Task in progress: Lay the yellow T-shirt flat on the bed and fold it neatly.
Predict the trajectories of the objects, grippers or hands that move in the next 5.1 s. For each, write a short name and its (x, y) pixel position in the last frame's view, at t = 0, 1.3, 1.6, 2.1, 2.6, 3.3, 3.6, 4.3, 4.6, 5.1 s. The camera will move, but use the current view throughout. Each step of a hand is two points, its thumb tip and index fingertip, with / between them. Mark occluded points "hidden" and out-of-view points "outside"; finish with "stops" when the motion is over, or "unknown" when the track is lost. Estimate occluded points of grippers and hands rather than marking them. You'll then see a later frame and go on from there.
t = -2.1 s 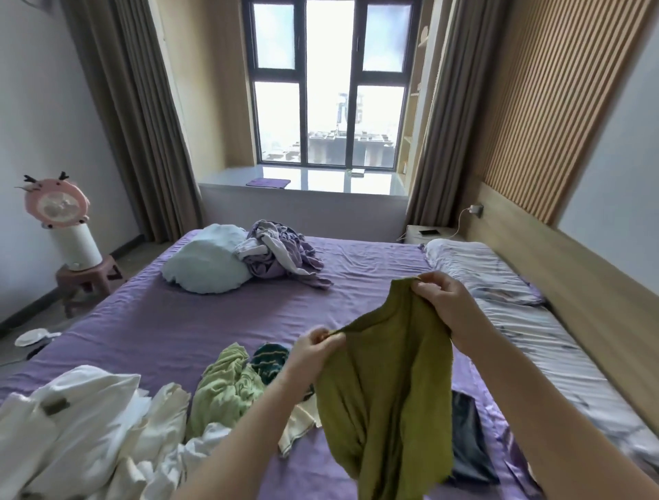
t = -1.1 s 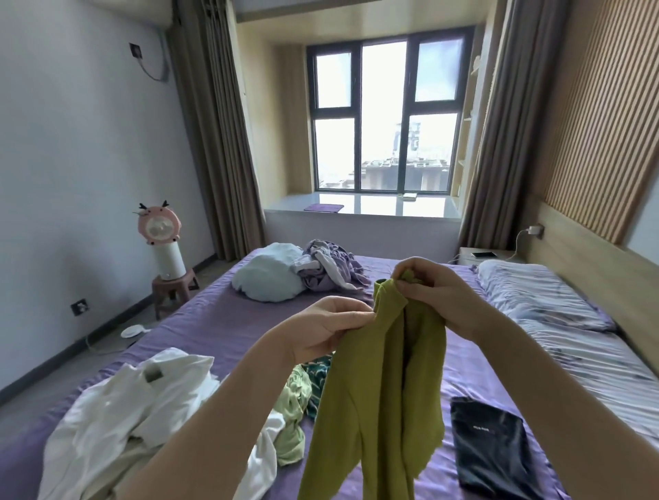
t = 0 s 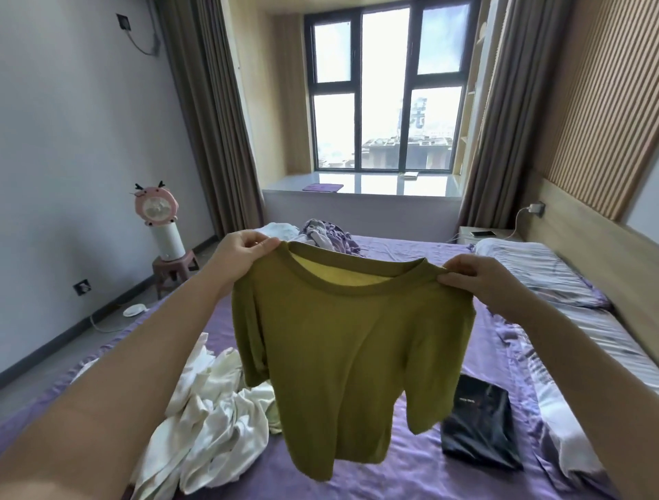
olive-yellow T-shirt: (345, 356) (328, 371) (320, 437) (313, 473) (321, 487) outside (341, 489) (349, 496) (352, 487) (360, 479)
left hand: (279, 235)/(278, 243) (269, 272)/(266, 280) (283, 369)/(282, 372) (279, 429)/(277, 431) (298, 437)/(295, 441) (297, 488)/(293, 491) (308, 412)/(307, 415) (377, 447)/(389, 439) (402, 445)/(416, 437) (420, 432)/(423, 433)
right hand: (437, 278)/(436, 276) (406, 302)/(399, 307) (386, 400)/(384, 406) (370, 471)/(371, 478) (366, 479)/(371, 483) outside (396, 440)/(398, 442) (425, 499)/(439, 490) (431, 486)/(437, 485) (462, 495)/(473, 496)

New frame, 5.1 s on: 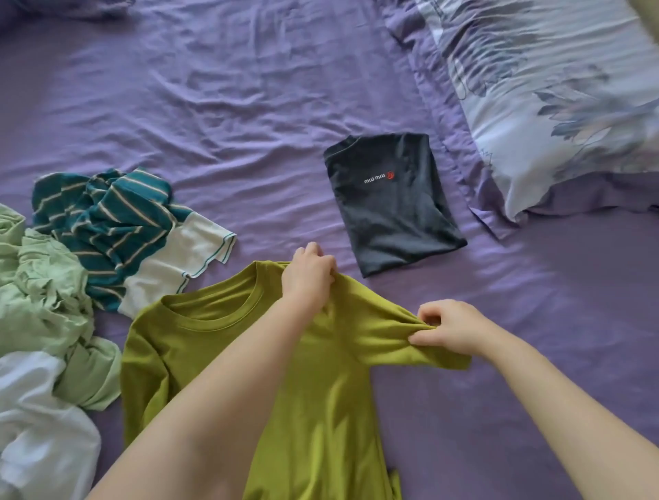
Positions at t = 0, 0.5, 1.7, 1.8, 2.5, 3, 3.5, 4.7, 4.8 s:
olive-yellow T-shirt: (268, 407) (268, 399) (274, 400) (275, 403) (275, 396) (282, 390) (128, 355) stops
light green garment: (41, 304) (41, 304) (41, 304) (41, 304) (41, 304) (41, 304) (41, 304) (52, 292) (52, 291)
teal striped garment with cream trim: (122, 235) (122, 235) (122, 235) (122, 235) (122, 235) (122, 235) (122, 235) (134, 225) (138, 223)
left hand: (328, 270)/(332, 266) (353, 305)/(358, 300) (356, 310)/(366, 277) (365, 310)/(368, 279) (327, 288)/(352, 247) (334, 255)/(333, 255) (276, 350)/(278, 315) (68, 309)/(43, 282) (51, 309)/(33, 292)
right hand: (411, 340)/(427, 335) (434, 310)/(445, 308) (426, 305)/(439, 311) (432, 310)/(438, 320) (435, 309)/(457, 290) (459, 276)/(468, 280) (334, 358)/(321, 322) (92, 260)/(80, 212) (103, 242)/(96, 212)

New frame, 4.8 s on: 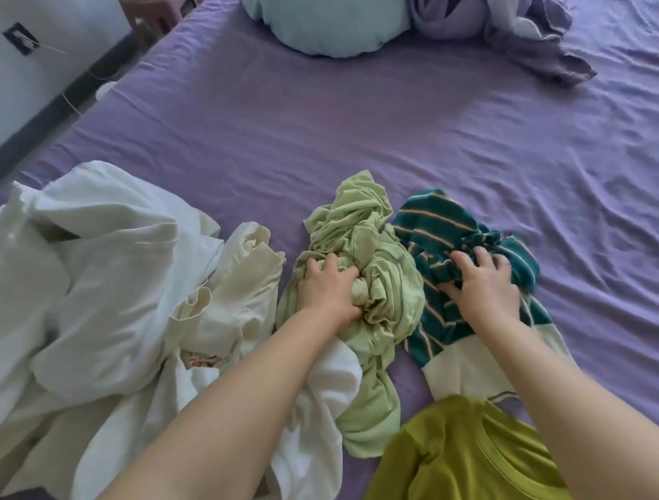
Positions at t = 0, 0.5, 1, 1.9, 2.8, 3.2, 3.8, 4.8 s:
olive-yellow T-shirt: (474, 464) (474, 464) (474, 464) (474, 464) (474, 464) (474, 464) (474, 464) (500, 494)
light green garment: (355, 283) (330, 304) outside (22, 432) stops
teal striped garment with cream trim: (468, 283) (444, 285) (122, 284) (181, 288) stops
white garment: (314, 418) (314, 418) (314, 418) (303, 403) outside (23, 309) stops
left hand: (359, 309)/(352, 279) (325, 333)/(303, 294) outside outside/(162, 439) unknown
right hand: (439, 284)/(452, 252) (465, 297)/(466, 282) outside (240, 439)/(242, 457) unknown

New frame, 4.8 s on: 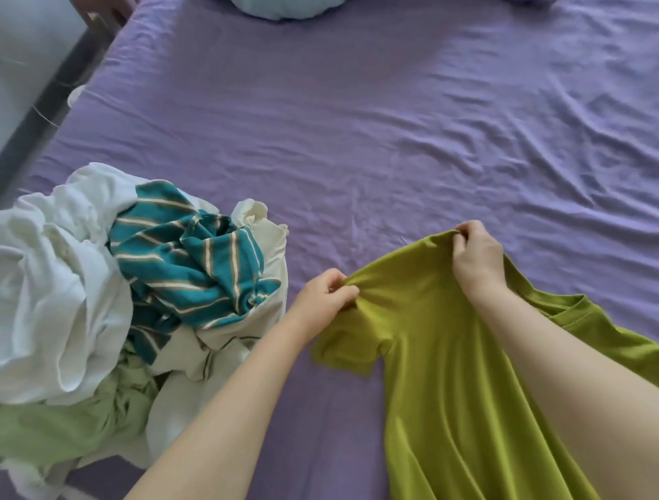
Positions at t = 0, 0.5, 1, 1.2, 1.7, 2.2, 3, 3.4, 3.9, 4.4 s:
olive-yellow T-shirt: (505, 392) (473, 421) (464, 395) (468, 373) (507, 376) outside outside outside outside outside
left hand: (358, 289)/(348, 296) (325, 303)/(315, 272) (332, 295)/(328, 298) (328, 296)/(317, 298) (333, 324)/(346, 311) (461, 252)/(463, 239) outside outside outside outside/(531, 456)
right hand: (458, 234)/(456, 231) (396, 295)/(404, 258) (396, 269)/(399, 262) (409, 263)/(416, 258) (427, 322)/(421, 294) (592, 323)/(599, 305) outside outside outside outside

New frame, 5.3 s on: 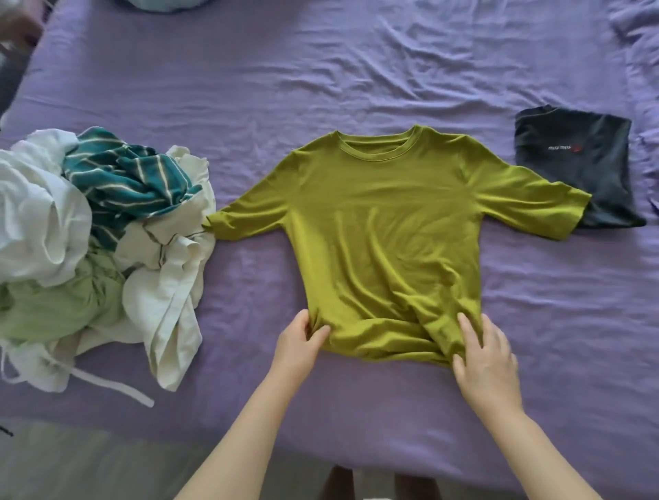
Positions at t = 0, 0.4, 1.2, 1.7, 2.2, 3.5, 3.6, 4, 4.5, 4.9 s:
olive-yellow T-shirt: (389, 245) (384, 263) (373, 276) (376, 271) (383, 271) (383, 269) (383, 269) (372, 238) (346, 215) (338, 207)
left hand: (327, 328)/(317, 333) (326, 388)/(324, 379) (270, 392)/(262, 399) (406, 410)/(404, 390) (411, 429)/(413, 421) (304, 307)/(309, 303) (268, 268)/(264, 264) (235, 208)/(224, 215) (227, 206)/(222, 194) (227, 204)/(220, 197)
right hand: (456, 366)/(459, 324) (355, 369)/(360, 342) (381, 426)/(367, 406) (459, 386)/(481, 371) (511, 393)/(521, 403) (348, 307)/(348, 302) (327, 287)/(328, 281) (287, 220)/(287, 211) (224, 189)/(218, 187) (216, 176)/(210, 174)

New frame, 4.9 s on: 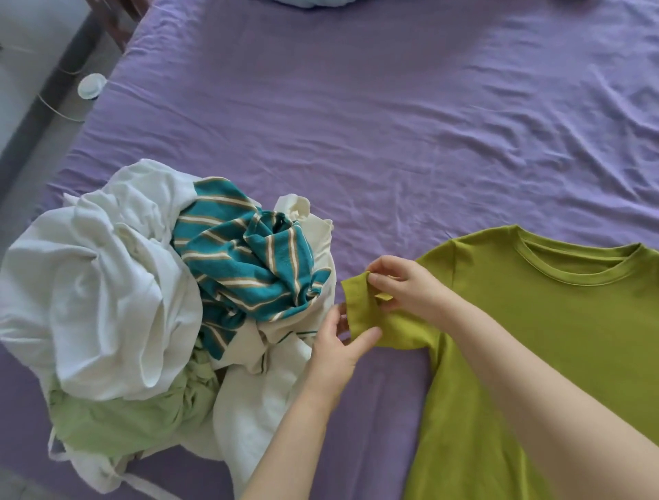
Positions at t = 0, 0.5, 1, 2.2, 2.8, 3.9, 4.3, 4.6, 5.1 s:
olive-yellow T-shirt: (556, 387) (567, 394) (574, 399) (577, 413) (559, 380) (578, 401) (563, 406) (566, 396) (578, 400)
left hand: (381, 330)/(366, 308) (408, 328)/(392, 290) (406, 318)/(403, 297) (359, 293)/(361, 312) (361, 287)/(364, 302) (486, 325)/(485, 290) (523, 337)/(503, 287) (611, 356)/(582, 312) outside
right hand: (365, 276)/(362, 279) (409, 267)/(404, 266) (417, 290)/(409, 269) (444, 296)/(451, 273) (447, 243)/(440, 233) (542, 337)/(552, 301) (656, 399)/(657, 366) outside outside

